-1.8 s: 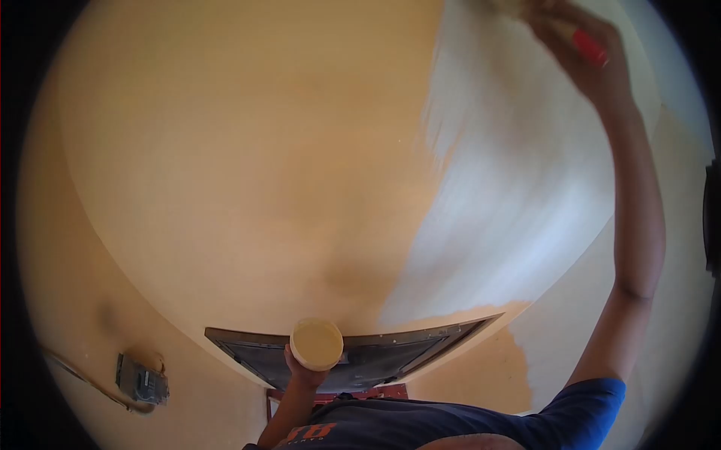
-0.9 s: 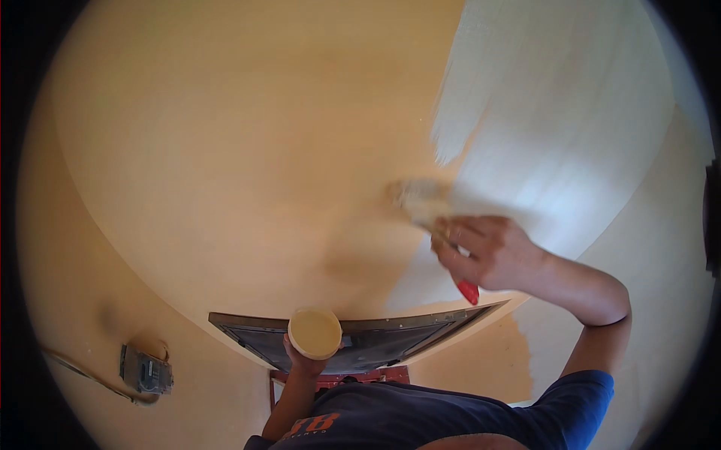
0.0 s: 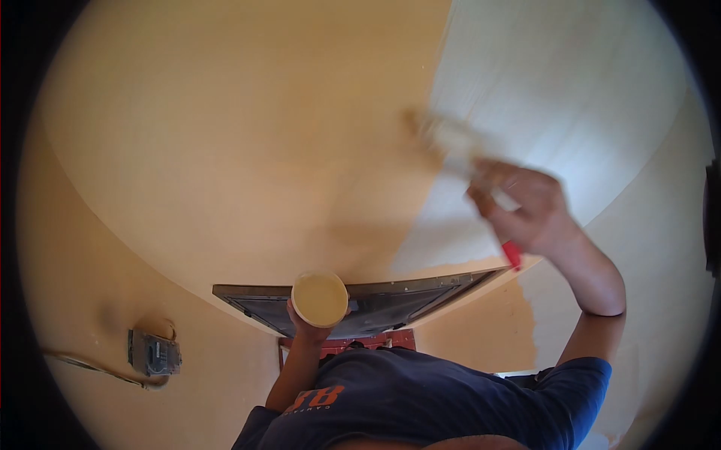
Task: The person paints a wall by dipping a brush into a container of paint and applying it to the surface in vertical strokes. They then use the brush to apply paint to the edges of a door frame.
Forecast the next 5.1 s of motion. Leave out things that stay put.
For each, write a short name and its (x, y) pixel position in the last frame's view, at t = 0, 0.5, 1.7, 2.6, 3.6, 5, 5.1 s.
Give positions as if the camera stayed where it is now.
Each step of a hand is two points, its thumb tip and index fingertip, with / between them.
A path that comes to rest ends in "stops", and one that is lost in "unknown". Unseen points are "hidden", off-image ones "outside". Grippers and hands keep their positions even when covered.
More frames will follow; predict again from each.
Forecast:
paintbrush with red-tipped handle: (469, 171) (430, 228) (432, 266) (430, 240) (458, 190) (469, 84) hidden
small round plastic paint container: (319, 299) (316, 302) (316, 308) (312, 302) (318, 301) (326, 282) (324, 273)
left hand: (282, 296)/(318, 275) (282, 300)/(318, 278) (283, 304)/(319, 287) (283, 295)/(319, 284) (287, 292)/(325, 283) (288, 277)/(331, 266) (288, 271)/(328, 258)
right hand: (484, 195)/(483, 190) (442, 241)/(440, 233) (445, 259)/(437, 259) (431, 233)/(432, 242) (465, 183)/(462, 194) (469, 71)/(475, 83) unknown

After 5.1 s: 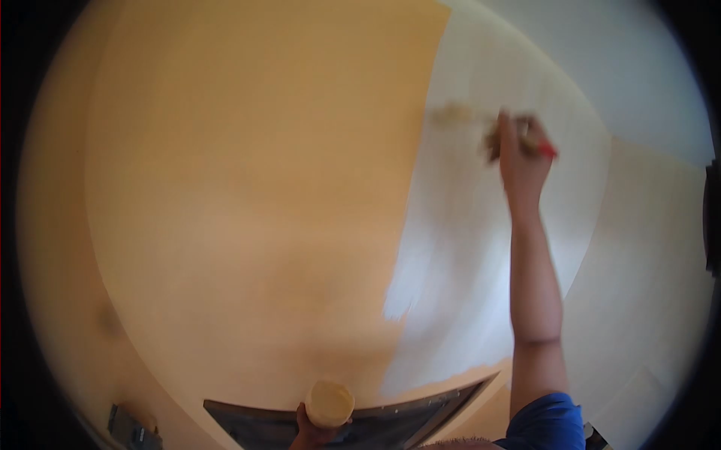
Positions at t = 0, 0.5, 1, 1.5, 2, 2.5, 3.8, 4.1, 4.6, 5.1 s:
paintbrush with red-tipped handle: (496, 126) (402, 94) (446, 150) (436, 268) (391, 343) (400, 320) (414, 298) (385, 337) (414, 298) (376, 349)
small round plastic paint container: (329, 404) (304, 349) (312, 375) (303, 391) (306, 393) (303, 395) (316, 391) (320, 392) (321, 393) (313, 393)
left hand: (297, 401)/(331, 392) (276, 344)/(307, 343) (282, 365)/(309, 358) (277, 383)/(305, 376) (282, 384)/(309, 379) (275, 385)/(309, 381) (288, 381)/(321, 378) (294, 382)/(321, 378) (292, 384)/(320, 380) (289, 386)/(314, 380)
right hand: (500, 119)/(500, 133) (401, 76)/(405, 89) (426, 143)/(431, 150) (426, 266)/(430, 270) (391, 340)/(391, 345) (403, 320)/(406, 326) (417, 294)/(418, 299) (385, 338)/(389, 337) (416, 310)/(412, 300) (387, 359)/(379, 351)

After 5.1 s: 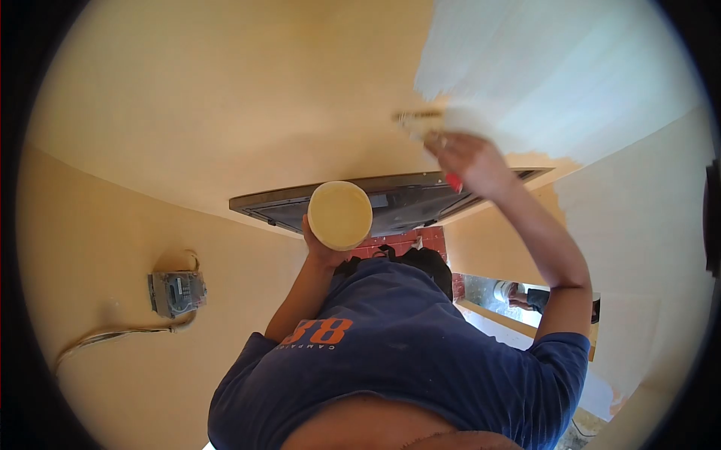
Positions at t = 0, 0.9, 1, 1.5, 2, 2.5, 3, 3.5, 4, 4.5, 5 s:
paintbrush with red-tipped handle: (430, 143) (461, 116) (472, 113) (440, 144) (432, 159) (460, 133) (434, 192) (444, 197) (422, 174) (454, 165) (427, 185)
small round plastic paint container: (339, 215) (354, 212) (355, 213) (357, 206) (356, 208) (353, 211) (338, 207) (332, 208) (335, 216) (344, 224) (343, 221)
left hand: (305, 212)/(339, 193) (319, 205)/(355, 189) (322, 205)/(356, 190) (325, 199)/(359, 184) (324, 200)/(357, 186) (322, 202)/(354, 188) (311, 202)/(343, 184) (315, 203)/(346, 184) (322, 209)/(354, 197) (331, 215)/(363, 206) (329, 214)/(359, 206)
right hand: (448, 162)/(435, 148) (469, 140)/(459, 117) (476, 139)/(468, 117) (451, 164)/(440, 149) (440, 177)/(431, 162) (460, 157)/(454, 142) (442, 190)/(444, 186) (446, 197)/(443, 194) (418, 180)/(422, 178) (453, 162)/(454, 161) (425, 185)/(426, 185)

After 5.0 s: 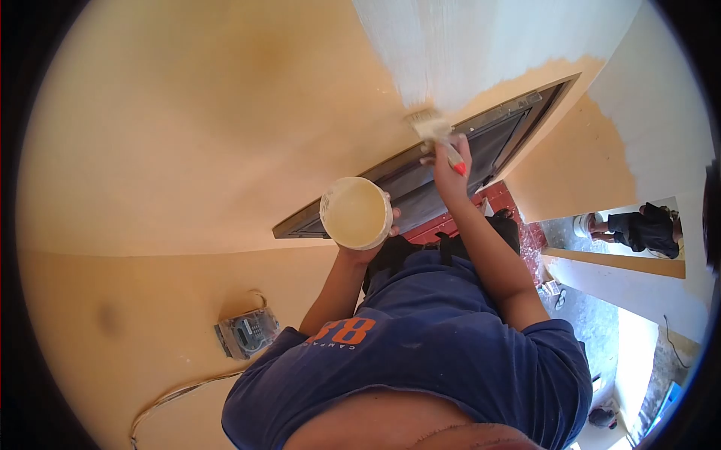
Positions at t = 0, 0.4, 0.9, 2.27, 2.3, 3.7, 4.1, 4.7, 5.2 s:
paintbrush with red-tipped handle: (440, 138) (438, 103) (440, 108) (442, 129) (444, 124) (433, 130) (427, 119) (431, 93) (433, 114)
right hand: (438, 139)/(440, 139) (438, 109)/(443, 106) (439, 110)/(441, 109) (444, 123)/(446, 121) (446, 121)/(449, 119) (428, 130)/(431, 131) (424, 125)/(430, 124) (428, 91)/(437, 91) (431, 113)/(436, 114)

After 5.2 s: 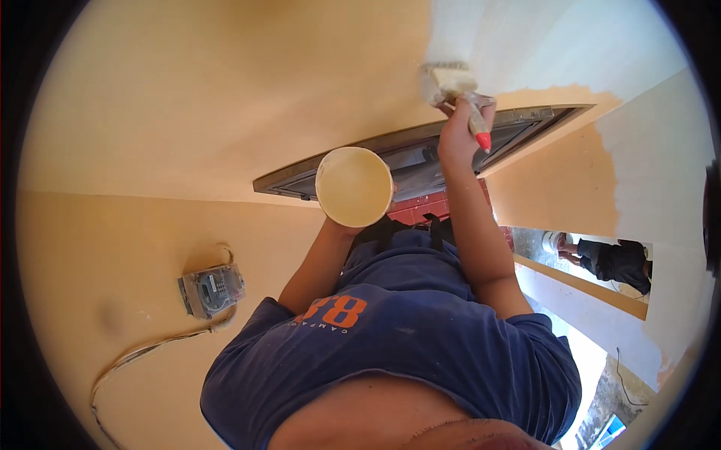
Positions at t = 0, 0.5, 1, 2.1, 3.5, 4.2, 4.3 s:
paintbrush with red-tipped handle: (463, 101) (447, 122) (451, 143) (500, 79) hidden hidden hidden
small round plastic paint container: (354, 187) (360, 186) (363, 177) (381, 176) (352, 183) hidden hidden
left hand: (330, 178)/(367, 158) (330, 172)/(366, 155) (335, 164)/(373, 147) (352, 164)/(386, 152) (310, 184)/(356, 159) unknown
right hand: (462, 99)/(466, 103) (444, 123)/(447, 123) (445, 139)/(449, 141) (495, 82)/(504, 83) unknown

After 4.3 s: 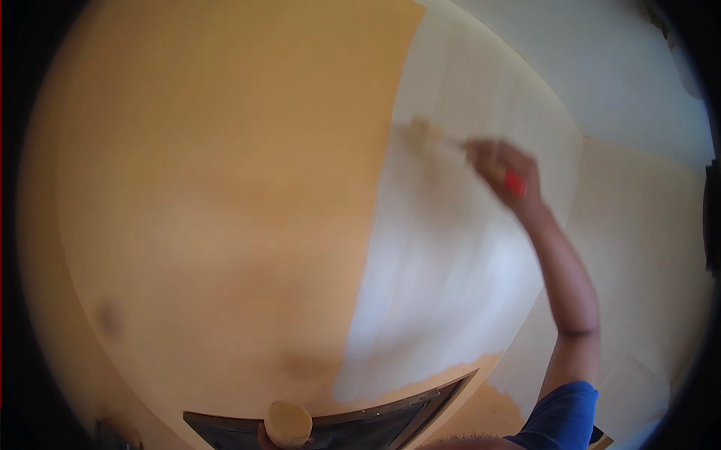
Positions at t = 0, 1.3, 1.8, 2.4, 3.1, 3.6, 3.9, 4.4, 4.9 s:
paintbrush with red-tipped handle: (469, 150) outside (345, 148) (401, 298) (388, 300) (389, 277) (432, 243) (350, 399) (442, 300)
small round plastic paint container: hidden hidden (192, 393) (275, 427) (268, 428) (264, 426) (260, 427) (256, 429) (252, 430)
right hand: (473, 164)/(469, 155) outside (360, 158)/(347, 147) (415, 301)/(406, 296) (403, 298)/(394, 292) (404, 284)/(391, 278) (425, 260)/(419, 249) (360, 408)/(349, 400) (417, 309)/(418, 297)

